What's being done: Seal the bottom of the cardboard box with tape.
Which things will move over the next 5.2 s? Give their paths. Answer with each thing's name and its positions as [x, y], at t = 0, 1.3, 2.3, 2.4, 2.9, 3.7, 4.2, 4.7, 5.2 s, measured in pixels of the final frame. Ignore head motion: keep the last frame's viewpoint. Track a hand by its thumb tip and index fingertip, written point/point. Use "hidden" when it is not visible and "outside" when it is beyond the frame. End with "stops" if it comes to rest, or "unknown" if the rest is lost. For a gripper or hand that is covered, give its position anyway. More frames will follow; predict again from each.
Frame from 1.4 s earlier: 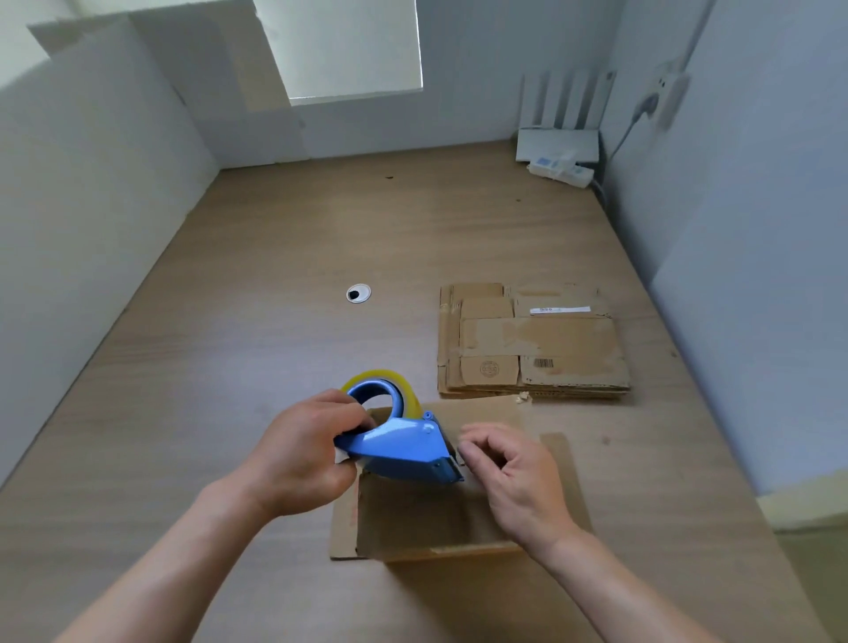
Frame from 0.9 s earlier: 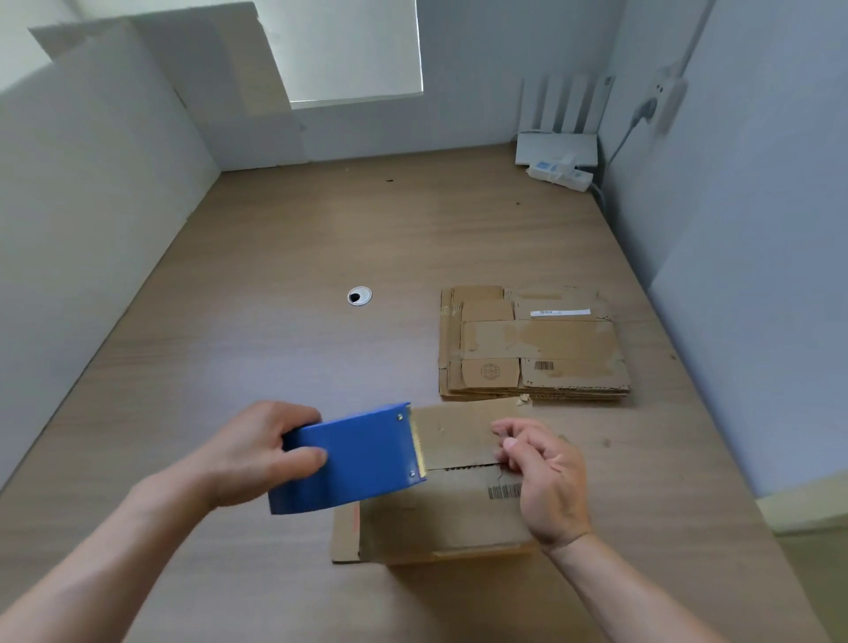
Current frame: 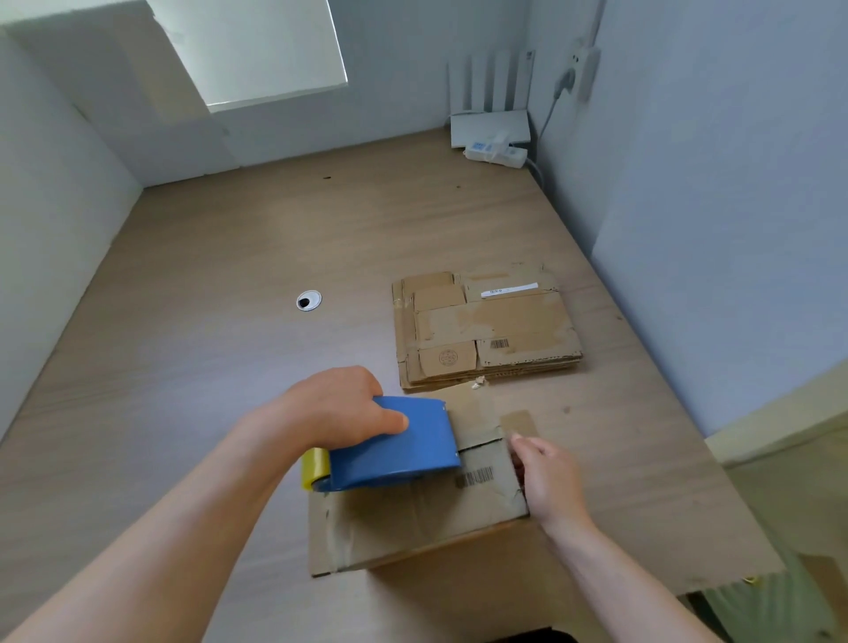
blue tape dispenser with yellowish tape roll: [382, 445] [220, 516] [227, 520] [226, 507] [183, 517] [190, 529] [190, 529] [190, 529] [191, 521]
brown cardboard box: [419, 483] [412, 477] [414, 476] [414, 476] [419, 474] [417, 481] [389, 510] [377, 534] [344, 542]
left hand: [402, 414]/[377, 422] [229, 493]/[194, 508] [249, 474]/[215, 485] [236, 476]/[205, 491] [235, 491]/[203, 470] [345, 448]/[329, 426] [430, 473]/[373, 409] [344, 493]/[296, 446] [255, 500]/[208, 476]
right hand: [513, 433]/[502, 469] [477, 426]/[482, 454] [478, 424]/[487, 461] [477, 424]/[485, 460] [480, 422]/[483, 456] [494, 438]/[483, 447] [463, 506]/[455, 487] [417, 506]/[426, 501] [375, 535]/[380, 447]

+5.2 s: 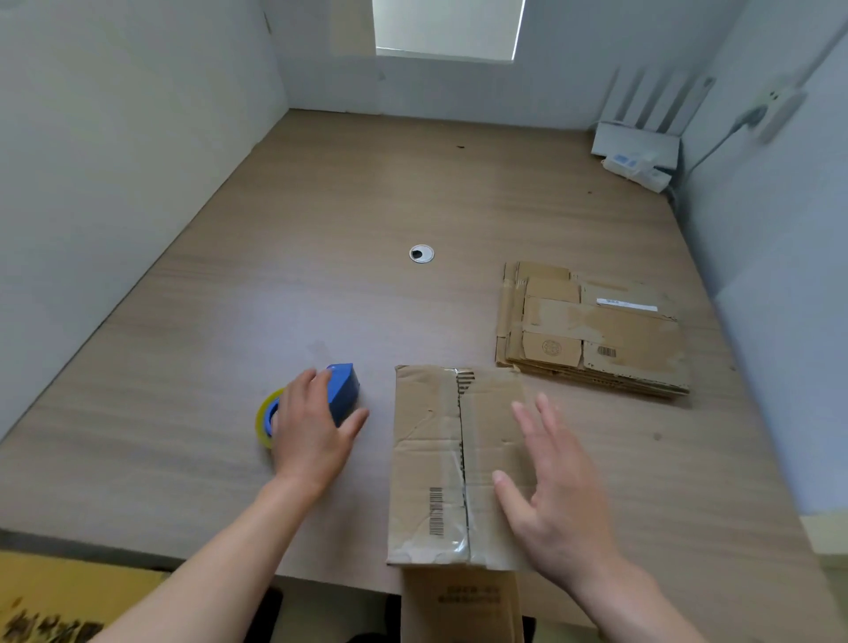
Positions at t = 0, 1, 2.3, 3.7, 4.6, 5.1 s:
blue tape dispenser with yellowish tape roll: [311, 404] [343, 356] [377, 367] [355, 361] [323, 367] [312, 391]
left hand: [360, 409]/[324, 374] [298, 383]/[318, 357] [338, 384]/[335, 372] [361, 346]/[335, 355] [322, 356]/[297, 361] [320, 373]/[290, 369]
right hand: [493, 473]/[515, 398] [436, 362]/[449, 311] [450, 353]/[442, 356] [538, 364]/[561, 342] [459, 416]/[491, 356] [458, 412]/[493, 352]

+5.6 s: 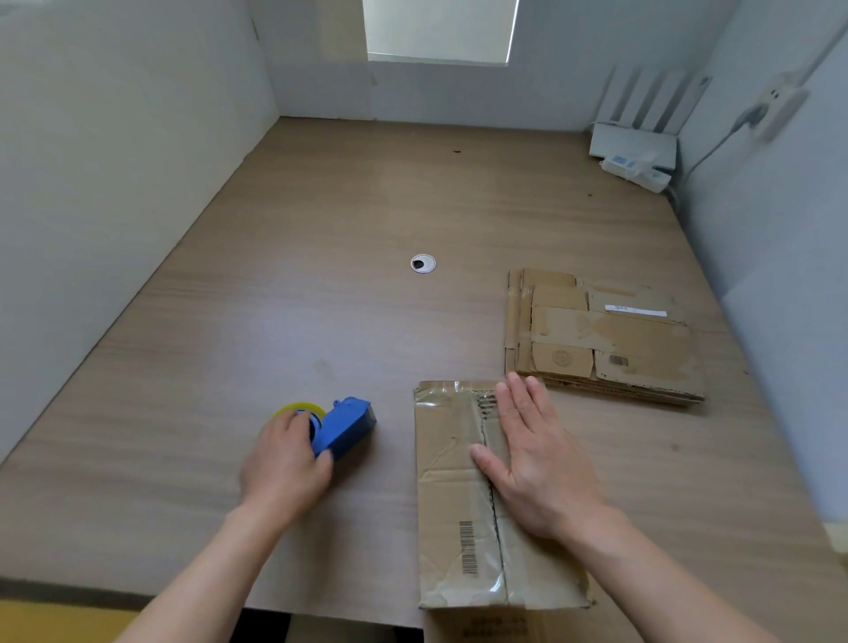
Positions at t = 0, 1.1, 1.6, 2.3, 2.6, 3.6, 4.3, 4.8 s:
blue tape dispenser with yellowish tape roll: [327, 430] [318, 438] [318, 438] [318, 438] [318, 438] [318, 438] [319, 430] [385, 357]
brown cardboard box: [494, 496] [497, 497] [494, 498] [594, 548] [645, 530] [482, 488] stops
left hand: [325, 446]/[311, 425] [439, 365]/[442, 402] [443, 378]/[421, 360] [491, 505]/[430, 470] [549, 514]/[532, 472] [442, 394]/[423, 355] [322, 454]/[308, 436] [354, 393]/[352, 378]
right hand: [475, 440]/[507, 374] [531, 380]/[512, 388] [516, 386]/[507, 400] [695, 529]/[687, 512] [692, 587]/[769, 495] [521, 529]/[545, 473] [445, 492]/[439, 431] [481, 383]/[482, 331]

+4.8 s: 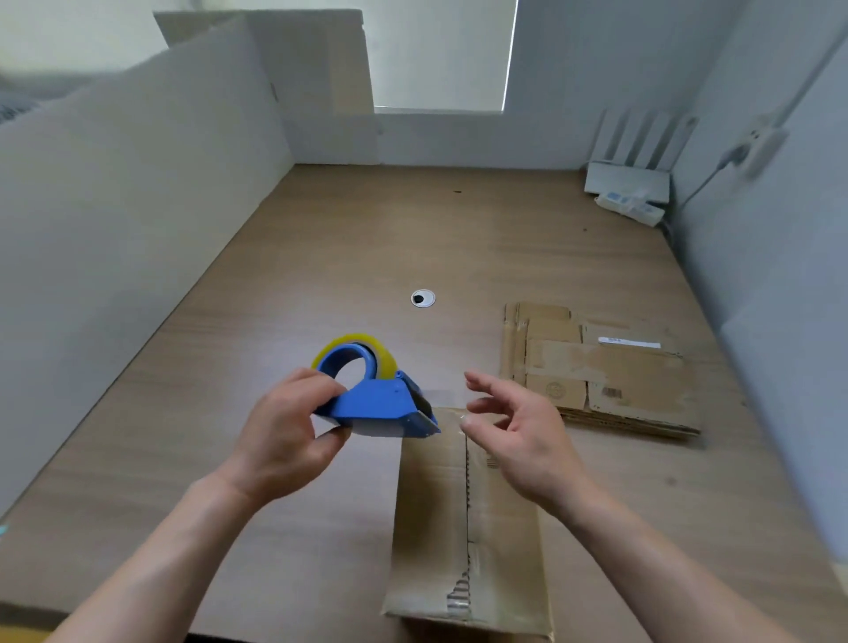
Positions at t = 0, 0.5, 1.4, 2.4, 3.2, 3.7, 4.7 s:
blue tape dispenser with yellowish tape roll: [374, 392] [373, 406] [356, 397] [344, 404] [314, 413] [352, 407] [304, 460]
left hand: [344, 426]/[342, 412] [345, 422]/[311, 407] [355, 386]/[322, 386] [344, 392]/[314, 397] [317, 405]/[283, 406] [357, 387]/[327, 389] [426, 417]/[407, 369]
right hand: [463, 417]/[465, 367] [516, 403]/[518, 418] [518, 412]/[514, 417] [439, 460]/[446, 400] stops

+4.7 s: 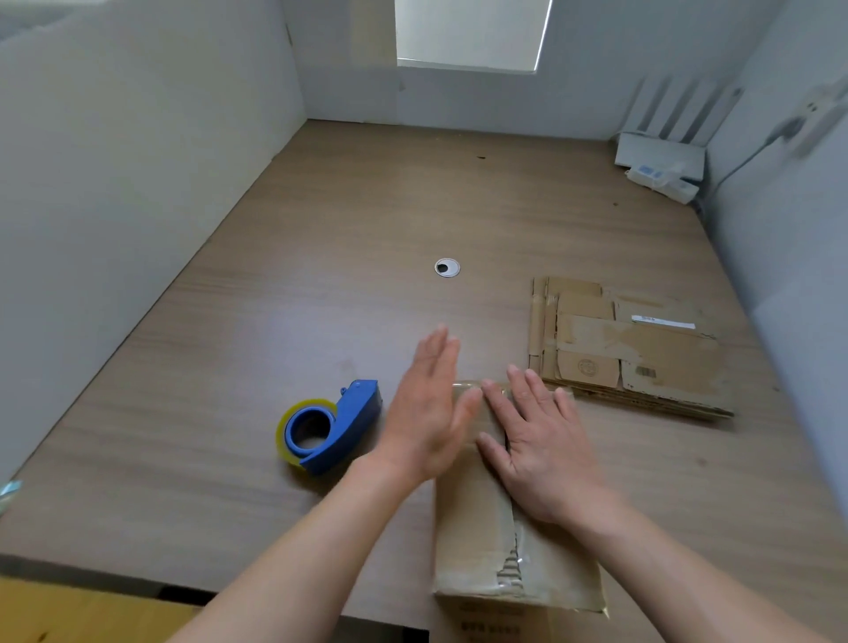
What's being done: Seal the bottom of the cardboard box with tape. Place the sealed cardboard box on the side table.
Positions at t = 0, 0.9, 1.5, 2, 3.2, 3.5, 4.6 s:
brown cardboard box: [513, 497] [515, 496] [519, 496] [517, 503] [517, 532] [583, 396] [538, 484]
left hand: [471, 387]/[449, 336] [468, 368]/[455, 407] [460, 362]/[461, 402] [495, 452]/[469, 403] [467, 522]/[471, 501] [449, 498]/[467, 444] [435, 499]/[443, 510]
right hand: [481, 433]/[486, 375] [533, 380]/[536, 410] [522, 384]/[539, 341] [511, 418]/[526, 363] [593, 501]/[544, 503] [770, 439]/[621, 432] [661, 536]/[631, 550]

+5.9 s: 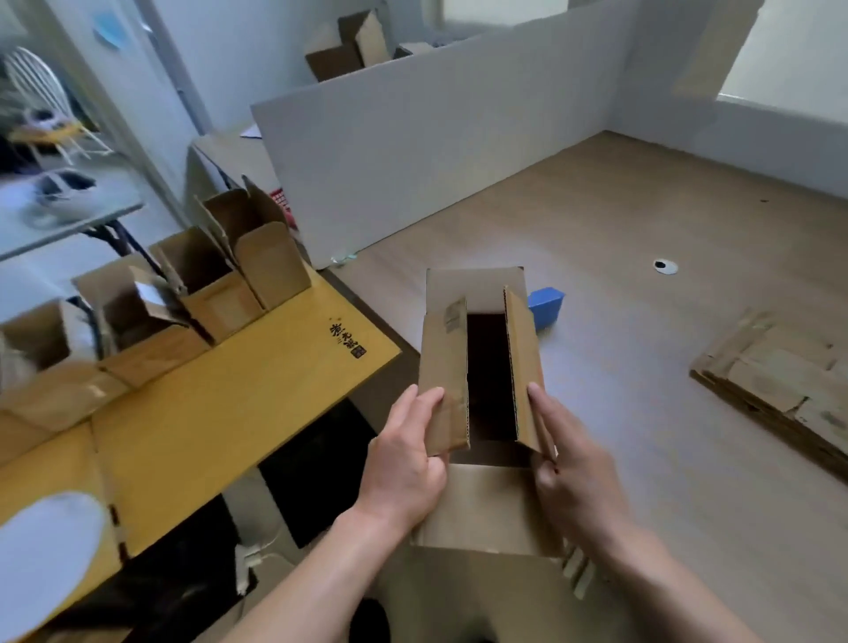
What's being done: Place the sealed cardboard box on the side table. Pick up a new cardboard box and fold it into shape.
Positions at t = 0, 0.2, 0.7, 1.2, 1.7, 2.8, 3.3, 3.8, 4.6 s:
brown cardboard box: [482, 408] [399, 440] [79, 555] outside outside outside outside outside hidden
left hand: [429, 452]/[441, 389] [357, 491]/[363, 422] [99, 614]/[81, 539] outside outside outside outside outside [135, 532]/[160, 478]
right hand: [545, 464]/[528, 387] [471, 481]/[454, 405] [232, 544]/[173, 483] outside outside outside outside outside [192, 558]/[234, 511]

